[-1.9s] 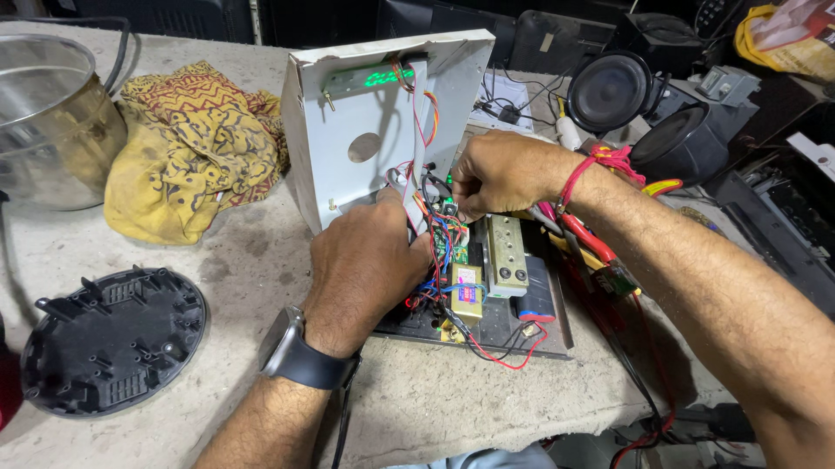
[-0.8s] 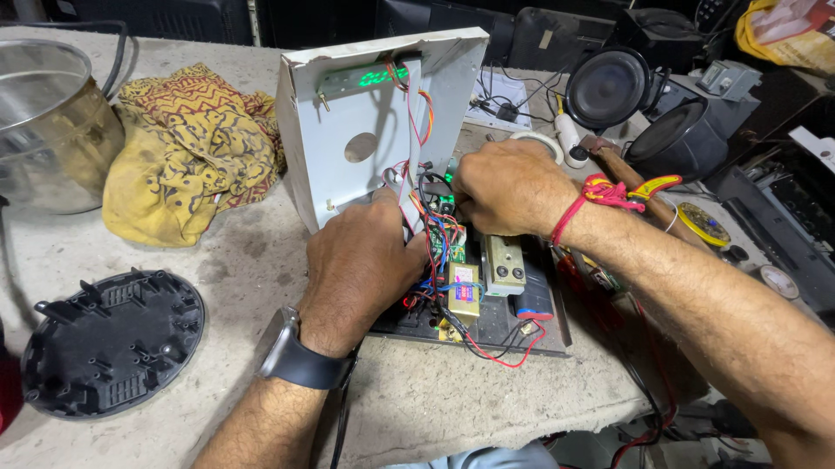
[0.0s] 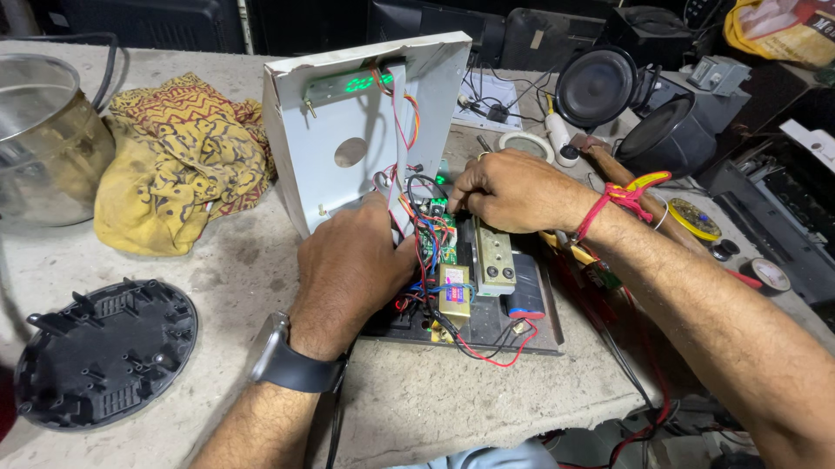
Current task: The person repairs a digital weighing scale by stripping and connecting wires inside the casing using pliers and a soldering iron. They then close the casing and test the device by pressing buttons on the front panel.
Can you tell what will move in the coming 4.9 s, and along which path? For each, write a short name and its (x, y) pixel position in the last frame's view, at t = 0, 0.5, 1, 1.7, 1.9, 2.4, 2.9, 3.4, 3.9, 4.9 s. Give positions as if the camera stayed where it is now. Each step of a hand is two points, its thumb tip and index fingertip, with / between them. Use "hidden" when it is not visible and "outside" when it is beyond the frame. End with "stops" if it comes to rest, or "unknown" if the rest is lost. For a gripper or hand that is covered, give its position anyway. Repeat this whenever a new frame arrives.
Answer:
left hand: (419, 240)/(381, 226) (418, 239)/(382, 227) (420, 241)/(382, 227) (419, 238)/(384, 224) (420, 241)/(383, 227) (418, 240)/(382, 228) (419, 239)/(381, 228) (418, 237)/(379, 226) (423, 235)/(398, 220) (417, 242)/(381, 229)
right hand: (478, 202)/(458, 211) (466, 208)/(458, 203) (458, 215)/(463, 212) (455, 212)/(464, 200) (467, 203)/(459, 200) (480, 197)/(466, 204) (476, 203)/(470, 211) (472, 203)/(458, 212) (463, 216)/(464, 207) (556, 201)/(567, 183)

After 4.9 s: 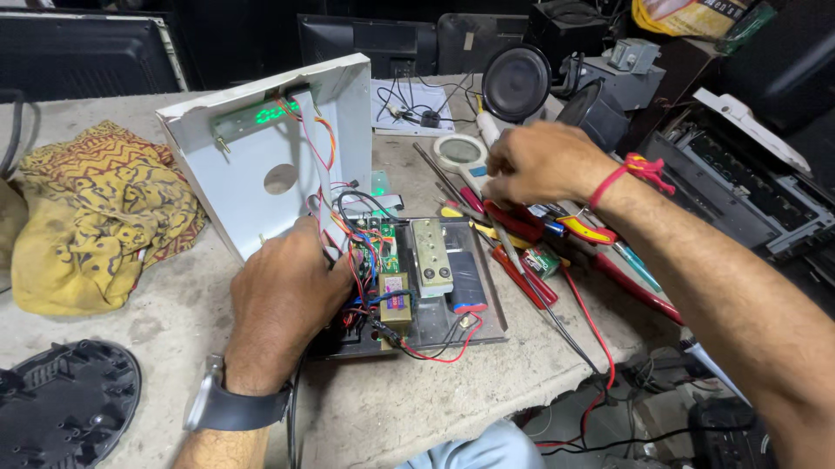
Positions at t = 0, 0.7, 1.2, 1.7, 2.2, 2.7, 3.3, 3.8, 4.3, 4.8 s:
red-handled needle-nose pliers: (519, 221) (516, 164) (489, 133) (416, 165) (404, 168) (401, 174) (410, 112) (416, 156) (401, 171) (403, 170)
left hand: (354, 255)/(317, 246) (347, 249)/(315, 237) (345, 251)/(314, 242) (345, 252)/(314, 244) (347, 252)/(322, 243) (346, 252)/(322, 242) (342, 252)/(312, 244) (348, 252)/(311, 246) (351, 251)/(334, 237) (349, 251)/(325, 240)
right hand: (487, 193)/(497, 174) (508, 183)/(511, 158) (500, 32)/(492, 19) (424, 93)/(416, 73) (410, 100)/(401, 79) (401, 103)/(397, 92) (369, 102)/(397, 117) (427, 112)/(428, 65) (428, 145)/(395, 89) (433, 141)/(404, 97)

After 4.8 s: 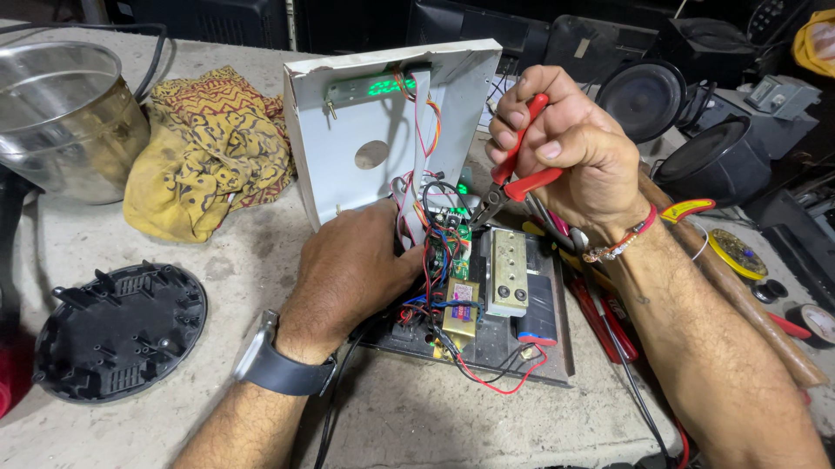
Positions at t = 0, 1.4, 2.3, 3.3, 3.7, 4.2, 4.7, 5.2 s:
red-handled needle-nose pliers: (508, 180) (531, 166) (497, 181) (568, 158) (595, 149) (597, 170) (604, 176) (563, 197)
left hand: (426, 249)/(404, 232) (421, 249)/(389, 234) (422, 252)/(402, 231) (422, 250)/(387, 234) (426, 246)/(389, 232) (429, 244)/(403, 235) (407, 236)/(393, 220) (276, 129)/(265, 175)
right hand: (550, 155)/(529, 102) (544, 119)/(575, 65) (532, 156)/(513, 88) (498, 115)/(514, 130) (636, 64)/(673, 67) (593, 163)/(609, 145) (603, 169)/(617, 144) (541, 202)/(573, 179)

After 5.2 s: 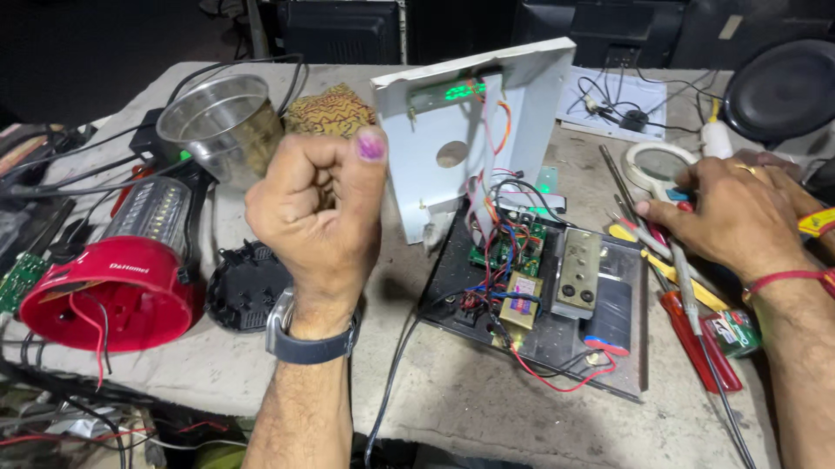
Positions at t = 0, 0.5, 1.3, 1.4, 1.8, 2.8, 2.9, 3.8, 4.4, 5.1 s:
red-handled needle-nose pliers: (684, 203) hidden hidden hidden (765, 234) stops
yellow patterned cloth: (326, 117) (326, 117) (356, 140) (337, 159) stops
left hand: (367, 138)/(361, 174) (327, 196)/(274, 169) (325, 165)/(316, 145) (359, 225)/(350, 209) (395, 264)/(396, 261) (585, 219)/(582, 247) (564, 225)/(569, 231) (380, 246)/(367, 249) stops

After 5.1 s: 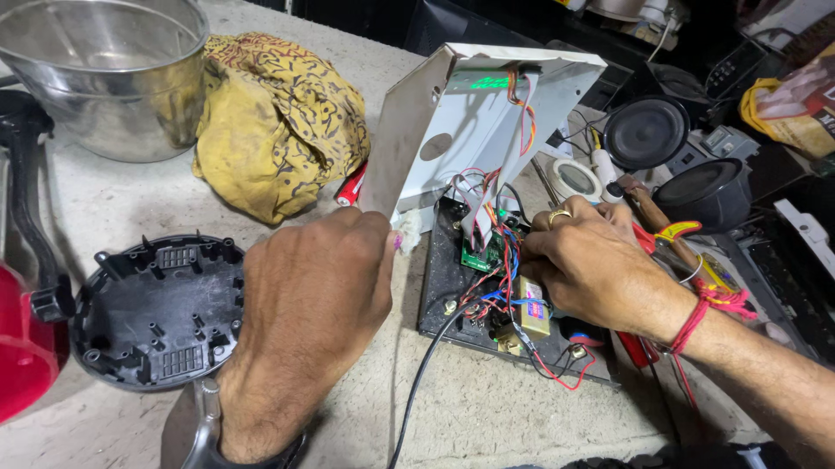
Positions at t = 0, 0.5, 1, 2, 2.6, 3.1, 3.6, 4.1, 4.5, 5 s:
left hand: (392, 243)/(367, 252) (390, 248)/(376, 243) (387, 242)/(368, 237) (395, 233)/(375, 235) (396, 236)/(374, 236) (390, 235)/(367, 231) (379, 237)/(353, 228) (385, 234)/(361, 225) (391, 237)/(367, 228) (388, 250)/(369, 229)
right hand: (527, 278)/(527, 267) (537, 274)/(537, 262) (552, 277)/(545, 268) (544, 284)/(550, 274) (544, 282)/(548, 277) (550, 269)/(544, 265) (542, 265)/(539, 261) (544, 275)/(540, 265) (545, 265)/(541, 256) (535, 270)/(531, 271)

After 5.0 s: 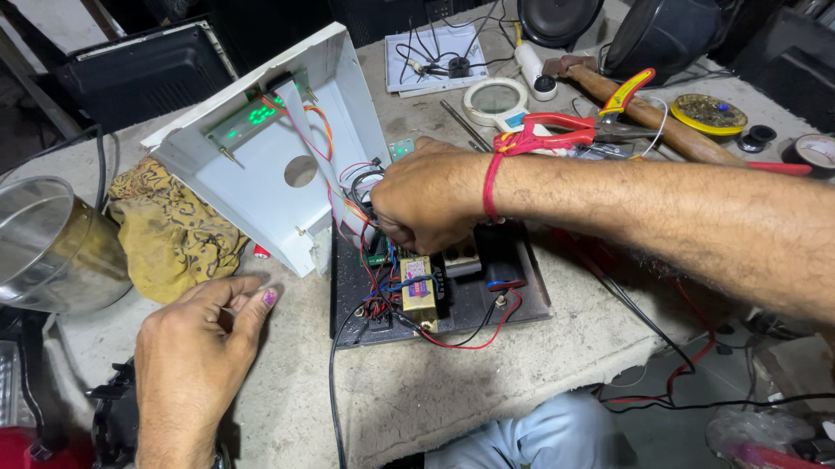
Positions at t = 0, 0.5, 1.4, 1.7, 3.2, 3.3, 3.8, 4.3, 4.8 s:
red-handled needle-nose pliers: (582, 130) (582, 130) (582, 130) (582, 130) (582, 130) (582, 130) (582, 130) (582, 130) (534, 135)
left hand: (270, 298)/(254, 285) (275, 297)/(259, 289) (278, 298)/(263, 291) (280, 298)/(264, 290) (286, 289)/(273, 284) (295, 284)/(281, 280) (351, 279)/(329, 272) (351, 285)/(330, 283) (354, 279)/(334, 275)
right hand: (428, 243)/(425, 246) (424, 248)/(432, 234) (432, 224)/(402, 213) (432, 227)/(402, 218) (410, 235)/(415, 220) (410, 233)/(416, 218) (406, 232)/(416, 217) (405, 228)/(416, 210) (553, 142)/(535, 104)

